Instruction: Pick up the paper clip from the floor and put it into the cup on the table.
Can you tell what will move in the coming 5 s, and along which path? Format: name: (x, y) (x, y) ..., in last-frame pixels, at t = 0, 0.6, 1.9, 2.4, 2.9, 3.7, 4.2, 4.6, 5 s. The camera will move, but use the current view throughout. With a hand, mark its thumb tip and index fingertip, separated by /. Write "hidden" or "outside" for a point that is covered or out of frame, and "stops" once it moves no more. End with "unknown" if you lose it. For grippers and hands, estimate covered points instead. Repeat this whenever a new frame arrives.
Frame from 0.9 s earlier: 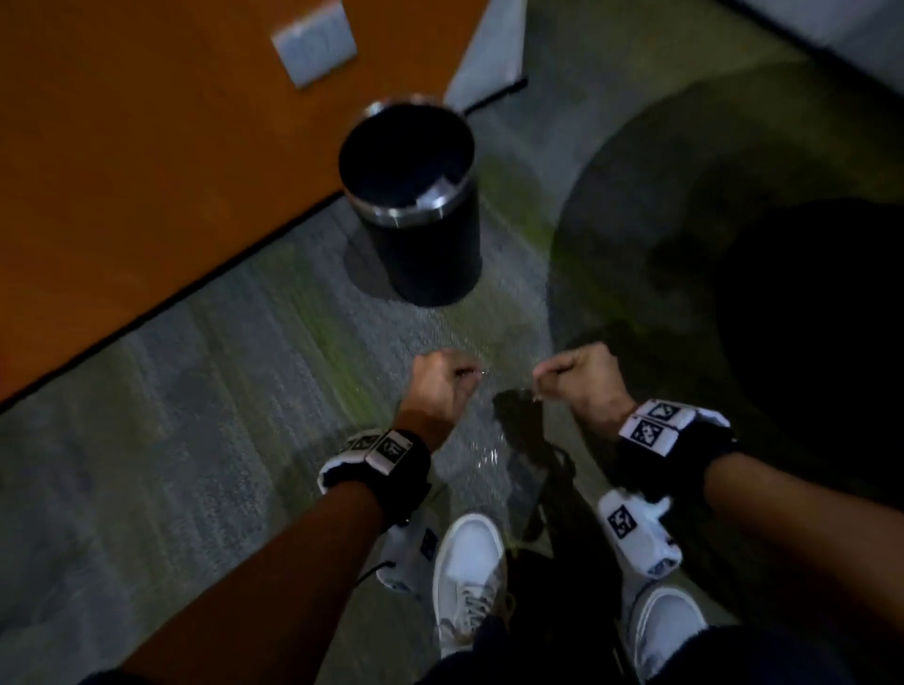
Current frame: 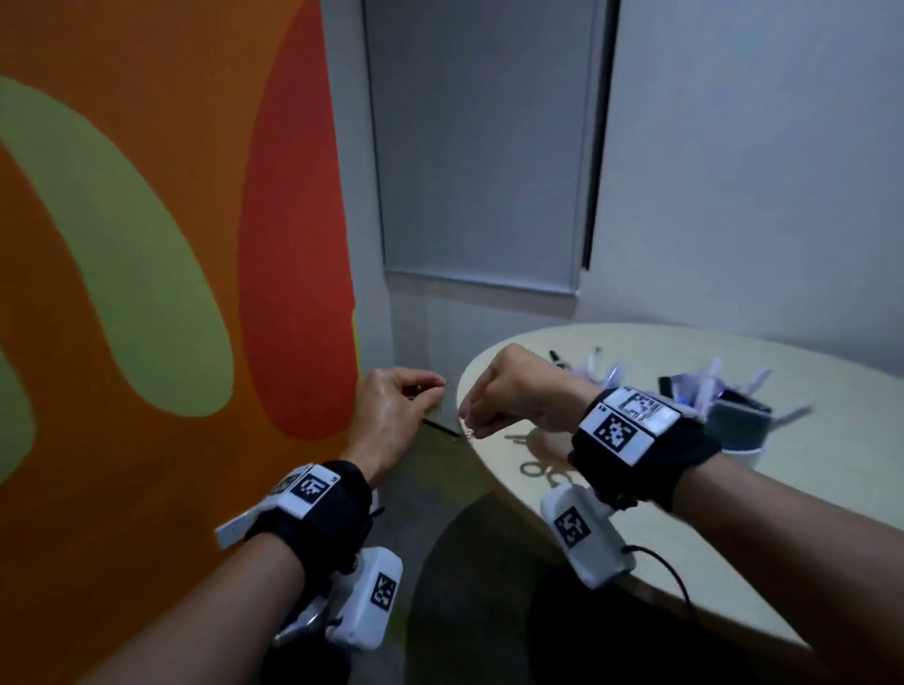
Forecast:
silver paper clip: (446, 386) (594, 336) hidden hidden hidden hidden hidden hidden hidden
silver paper clip: (465, 428) (618, 355) hidden hidden hidden hidden hidden hidden hidden
left hand: (443, 388)/(442, 381) (586, 337)/(590, 331) (358, 496)/(366, 508) outside outside outside outside outside outside
right hand: (478, 426)/(471, 418) (626, 348)/(623, 341) (365, 477)/(367, 480) outside outside outside outside outside outside

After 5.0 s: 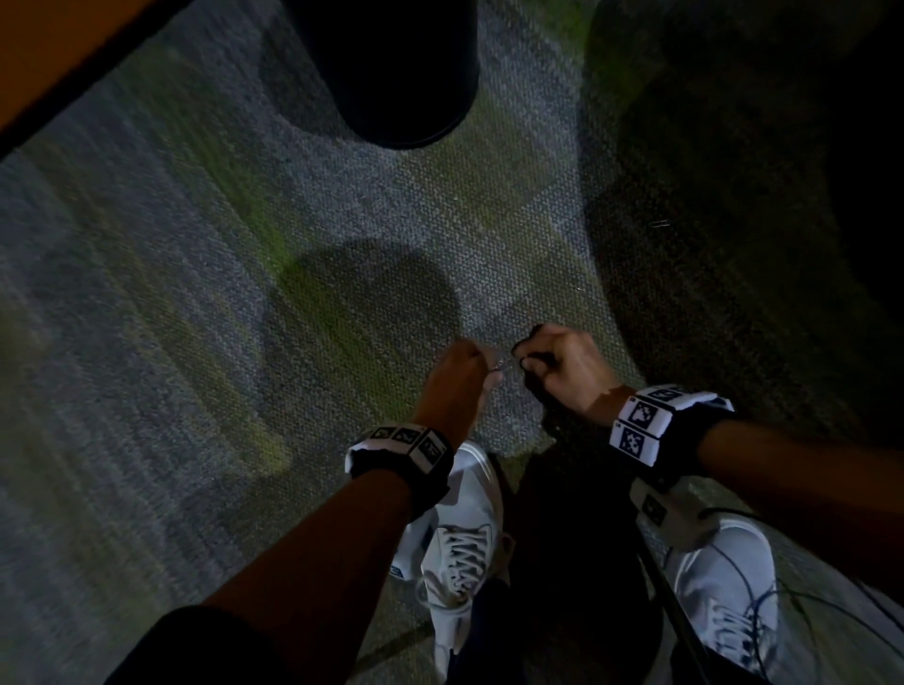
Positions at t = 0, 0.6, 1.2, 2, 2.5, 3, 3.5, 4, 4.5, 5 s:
silver paper clip: (499, 367) (494, 350) (462, 351) (575, 421) (574, 398) (541, 175) hidden hidden hidden hidden
silver paper clip: (618, 408) (618, 408) (618, 408) (618, 408) (659, 320) (744, 139) hidden hidden hidden hidden
left hand: (497, 376)/(495, 364) (478, 348)/(481, 348) (450, 360)/(452, 351) (553, 416)/(554, 429) (554, 398)/(546, 404) (503, 194)/(494, 217) unknown
right hand: (532, 360)/(518, 355) (521, 354)/(508, 356) (492, 358)/(484, 355) (622, 414)/(615, 405) (618, 412)/(610, 408) (763, 148)/(748, 155) unknown

